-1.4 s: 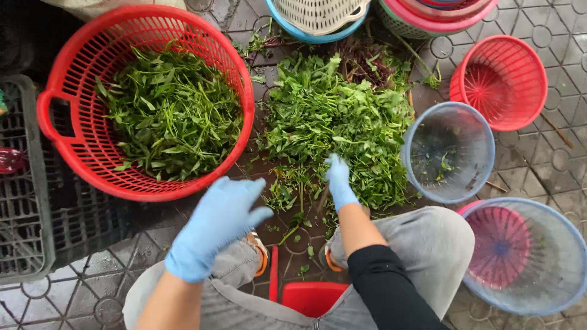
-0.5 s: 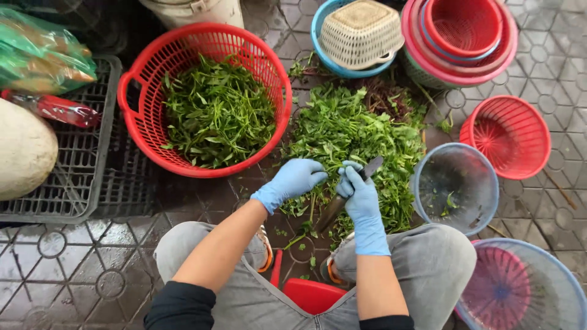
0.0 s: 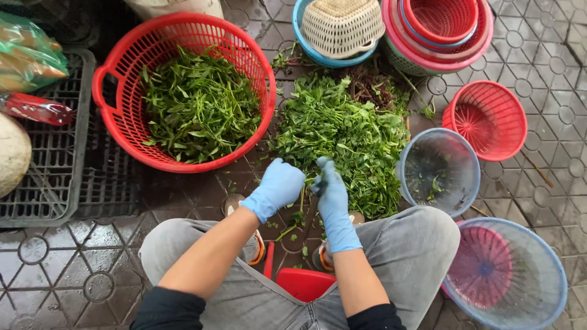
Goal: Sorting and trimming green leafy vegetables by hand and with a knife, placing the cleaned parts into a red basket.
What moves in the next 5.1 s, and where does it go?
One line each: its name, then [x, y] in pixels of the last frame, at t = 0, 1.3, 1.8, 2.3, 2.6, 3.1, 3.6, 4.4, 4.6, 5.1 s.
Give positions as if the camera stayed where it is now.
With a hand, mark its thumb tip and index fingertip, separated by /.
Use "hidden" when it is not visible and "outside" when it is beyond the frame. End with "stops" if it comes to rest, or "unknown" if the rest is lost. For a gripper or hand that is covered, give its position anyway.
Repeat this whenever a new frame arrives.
dark knife: [322, 191] [321, 184] [325, 192] [317, 182] [326, 191] [336, 193] [326, 198] [347, 205] [342, 220] [323, 175]
leafy green sprig: hidden hidden [301, 182] [297, 177] [294, 170] [311, 175] [311, 163] [201, 97] hidden hidden
left hand: [300, 183]/[294, 187] [278, 168]/[271, 147] [271, 162]/[265, 142] [274, 169]/[266, 149] [283, 169]/[272, 155] [309, 174]/[309, 172] [308, 169]/[303, 174] [223, 119]/[199, 109] [251, 152]/[242, 138] [284, 179]/[281, 150]
right hand: [328, 160]/[320, 161] [308, 175]/[313, 171] [315, 187]/[319, 187] [305, 180]/[308, 179] [308, 173]/[309, 175] [318, 171]/[319, 169] [319, 169]/[324, 157] [320, 196]/[320, 191] [312, 212]/[316, 200] [316, 188]/[317, 185]

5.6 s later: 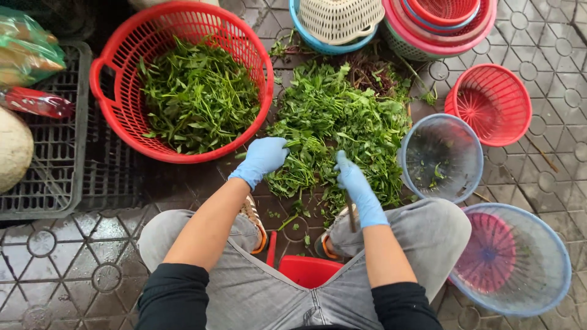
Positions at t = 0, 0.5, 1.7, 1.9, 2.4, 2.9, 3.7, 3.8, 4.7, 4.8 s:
dark knife: [349, 197] [330, 186] [326, 168] [316, 176] [310, 165] [328, 176] [337, 184] [336, 176] [338, 179] [340, 182]
leafy green sprig: [299, 145] [314, 148] hidden hidden hidden hidden hidden hidden hidden hidden
leafy green sprig: hidden hidden hidden hidden [293, 164] [321, 157] [316, 138] [315, 138] [328, 166] [312, 150]
left hand: [289, 150]/[286, 149] [303, 158]/[298, 157] [240, 116]/[221, 88] [261, 156]/[251, 136] [272, 159]/[264, 134] [305, 169]/[325, 146] [307, 142]/[309, 133] [308, 142]/[309, 132] [319, 168]/[319, 165] [305, 155]/[308, 152]
right hand: [340, 151]/[332, 170] [321, 151]/[322, 148] [317, 164]/[318, 169] [305, 174]/[314, 171] [298, 167]/[304, 160] [316, 149]/[316, 146] [353, 140]/[323, 143] [342, 146]/[327, 137] [367, 139]/[359, 144] [374, 147]/[360, 157]

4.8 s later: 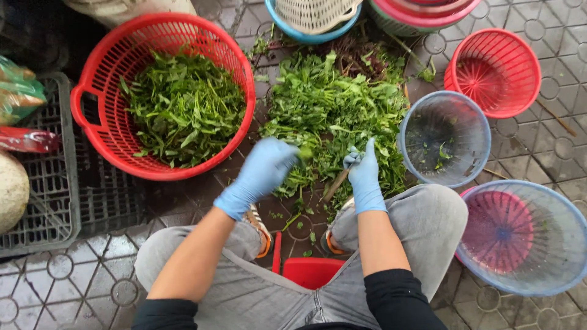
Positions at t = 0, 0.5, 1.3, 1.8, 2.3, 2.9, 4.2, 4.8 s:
dark knife: [341, 178] [311, 166] [325, 162] [326, 178] [335, 182] [342, 176] [334, 151] [328, 166]
leafy green sprig: hidden hidden [300, 161] [304, 144] [315, 165] [295, 146] hidden hidden
left hand: [297, 159]/[299, 155] [240, 145]/[223, 117] [291, 163]/[289, 149] [292, 146]/[284, 145] [308, 168]/[305, 169] [291, 151]/[293, 152] [290, 181]/[278, 167] [294, 142]/[293, 143]
right hand: [372, 137]/[359, 149] [306, 167]/[308, 163] [311, 167]/[310, 157] [326, 147]/[314, 157] [368, 130]/[357, 136] [341, 142]/[335, 145] [321, 144]/[325, 144] [339, 139]/[315, 140]

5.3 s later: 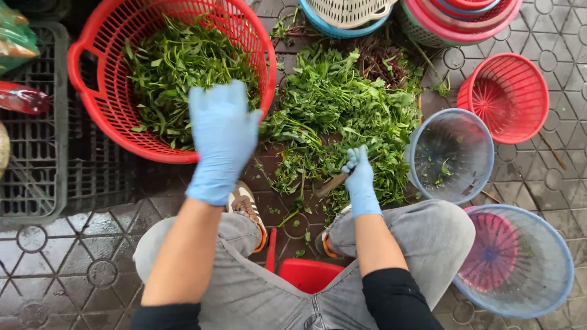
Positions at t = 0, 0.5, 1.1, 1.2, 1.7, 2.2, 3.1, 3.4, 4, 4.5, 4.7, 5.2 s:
dark knife: [343, 178] [329, 160] [367, 159] [364, 183] [338, 184] [333, 183] [331, 159] [347, 152] [338, 180] [349, 177] [330, 183] [323, 147]
thick-stemmed green sprig: [295, 131] [298, 129] [320, 143] [323, 146] [330, 170] [324, 148] hidden hidden hidden hidden hidden hidden
leafy green sprig: hidden hidden hidden hidden hidden hidden [301, 131] [304, 128] [309, 139] [279, 123] [203, 77] hidden
left hand: [260, 114]/[239, 86] [269, 151]/[262, 126] [301, 139]/[298, 129] [297, 141]/[292, 136] [310, 166]/[302, 167] [305, 157]/[304, 156] [210, 86]/[192, 65] [279, 120]/[281, 109] [306, 147]/[303, 142] [271, 129]/[269, 134] [238, 106]/[209, 79] [272, 152]/[264, 125]
right hand: [363, 144]/[355, 148] [318, 151]/[324, 152] [350, 148]/[350, 148] [363, 141]/[351, 144] [367, 143]/[354, 141] [343, 147]/[346, 153] [323, 143]/[324, 141] [336, 139]/[337, 136] [343, 150]/[334, 151] [382, 151]/[364, 155] [335, 152]/[336, 152] [317, 145]/[323, 143]

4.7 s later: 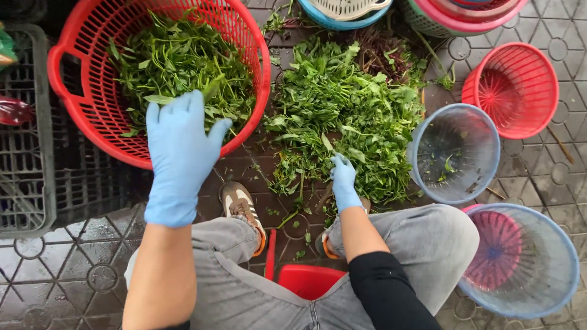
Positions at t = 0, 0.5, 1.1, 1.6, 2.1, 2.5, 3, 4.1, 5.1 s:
dark knife: [330, 187] [323, 150] [351, 177] [336, 190] [341, 186] [339, 188] [343, 191] [324, 141] [208, 85]
bunch of leafy greens: hidden [301, 134] [318, 152] [316, 153] [315, 167] [319, 163] [281, 169] hidden hidden
left hand: [230, 123]/[198, 95] [268, 169]/[260, 139] [318, 173]/[327, 141] [313, 154]/[312, 145] [316, 174]/[318, 168] [324, 131]/[318, 130] [286, 132]/[295, 133] [126, 76]/[124, 69] [159, 101]/[159, 93]
right hand: [335, 155]/[336, 154] [317, 147]/[323, 146] [324, 161]/[328, 153] [333, 166]/[334, 148] [348, 152]/[345, 154] [346, 150]/[329, 144] [351, 156]/[348, 149] [320, 139]/[322, 135] [181, 83]/[167, 52]

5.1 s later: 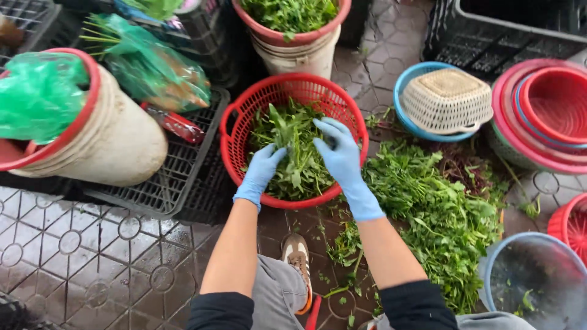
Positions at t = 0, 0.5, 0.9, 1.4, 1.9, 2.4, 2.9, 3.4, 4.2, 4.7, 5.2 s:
dark knife: [332, 147] [322, 146] [368, 193] [345, 189] [405, 242] [390, 240] [386, 218] [415, 259] [408, 263] [381, 225] [401, 238]
bunch of long green leaves: [293, 147] [276, 131] [282, 125] [320, 133] [281, 135] hidden hidden hidden hidden hidden hidden
leafy green sprig: hidden hidden hidden hidden hidden hidden [372, 200] [389, 215] [368, 197] hidden hidden
left hand: [287, 149]/[287, 144] [282, 132]/[284, 130] [288, 137]/[287, 134] [327, 146]/[326, 139] [297, 147]/[274, 145] [352, 230]/[352, 208] [356, 224]/[354, 203] [371, 214]/[368, 209] [347, 194]/[349, 194] [339, 203]/[337, 180] [368, 211]/[373, 192]
right hand: [313, 141]/[316, 121] [306, 139]/[309, 134] [363, 162]/[364, 155] [330, 153]/[338, 160] [415, 211]/[416, 213] [384, 238]/[387, 236] [379, 212]/[381, 211] [415, 225]/[414, 229] [454, 245]/[434, 244] [377, 217]/[380, 218] [383, 213]/[382, 208]

